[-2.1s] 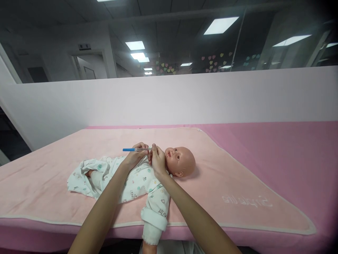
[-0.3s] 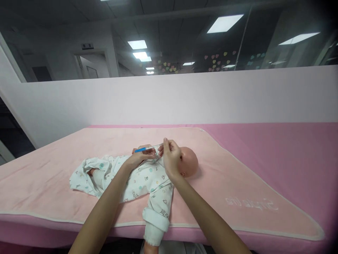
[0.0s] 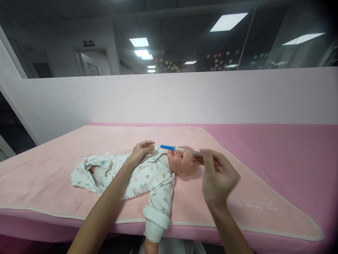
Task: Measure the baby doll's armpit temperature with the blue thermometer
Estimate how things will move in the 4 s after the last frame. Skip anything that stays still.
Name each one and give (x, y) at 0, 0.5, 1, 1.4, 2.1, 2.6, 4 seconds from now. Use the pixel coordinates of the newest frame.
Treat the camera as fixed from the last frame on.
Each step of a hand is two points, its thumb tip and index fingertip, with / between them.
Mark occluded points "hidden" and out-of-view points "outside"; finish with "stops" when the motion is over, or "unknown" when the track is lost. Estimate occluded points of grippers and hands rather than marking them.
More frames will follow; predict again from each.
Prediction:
blue thermometer: (181, 150) (183, 188) (178, 185) hidden hidden (177, 179) (177, 179)
left hand: (155, 148)/(154, 144) (158, 159)/(161, 157) (157, 160)/(159, 156) (154, 151)/(153, 148) (155, 159)/(156, 155) (153, 158)/(155, 154) (152, 161)/(158, 154)
right hand: (203, 152)/(199, 152) (192, 201)/(189, 205) (180, 186)/(185, 199) (154, 159)/(153, 161) (156, 161)/(151, 162) (155, 160)/(149, 161) (155, 161)/(149, 158)

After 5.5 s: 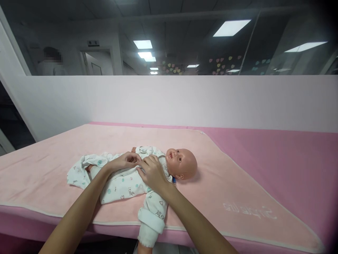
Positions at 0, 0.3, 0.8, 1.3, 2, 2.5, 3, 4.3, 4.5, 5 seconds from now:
doll's white patterned onesie: (130, 181) (129, 181) (129, 182) (129, 181) (129, 181) (128, 178) (125, 176) (124, 176) (124, 176) (121, 174)
left hand: (140, 164)/(142, 164) (140, 164)/(141, 166) (137, 170)/(141, 169) (139, 164)/(142, 165) (140, 166)/(141, 166) (140, 172)/(143, 162) (137, 168)/(140, 161) (131, 165)/(132, 159) (107, 168)/(94, 159) (118, 184)/(108, 169)
right hand: (139, 167)/(138, 165) (139, 166)/(139, 168) (140, 168)/(139, 169) (140, 167)/(140, 168) (141, 166)/(140, 166) (143, 166)/(140, 168) (143, 168)/(142, 170) (142, 168)/(138, 169) (139, 168)/(136, 167) (122, 171)/(124, 169)

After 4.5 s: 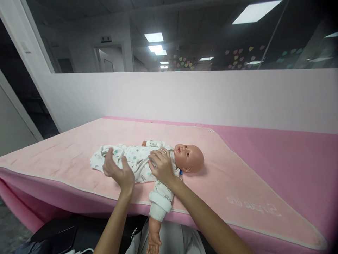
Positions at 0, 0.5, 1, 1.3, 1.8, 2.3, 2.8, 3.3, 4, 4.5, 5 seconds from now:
left hand: (125, 156)/(114, 149) (132, 171)/(124, 158) (133, 165)/(131, 154) (135, 163)/(134, 151) (138, 167)/(139, 156) (136, 165)/(139, 158) (136, 164)/(138, 160) (138, 164)/(138, 155) (134, 164)/(134, 153) (136, 164)/(134, 154) (138, 165)/(138, 154)
right hand: (150, 159)/(148, 158) (136, 160)/(137, 159) (138, 163)/(137, 162) (139, 160)/(137, 161) (141, 164)/(139, 162) (142, 163)/(140, 161) (140, 161)/(139, 162) (142, 163)/(139, 163) (140, 161)/(137, 162) (140, 162)/(138, 162) (143, 163)/(139, 164)

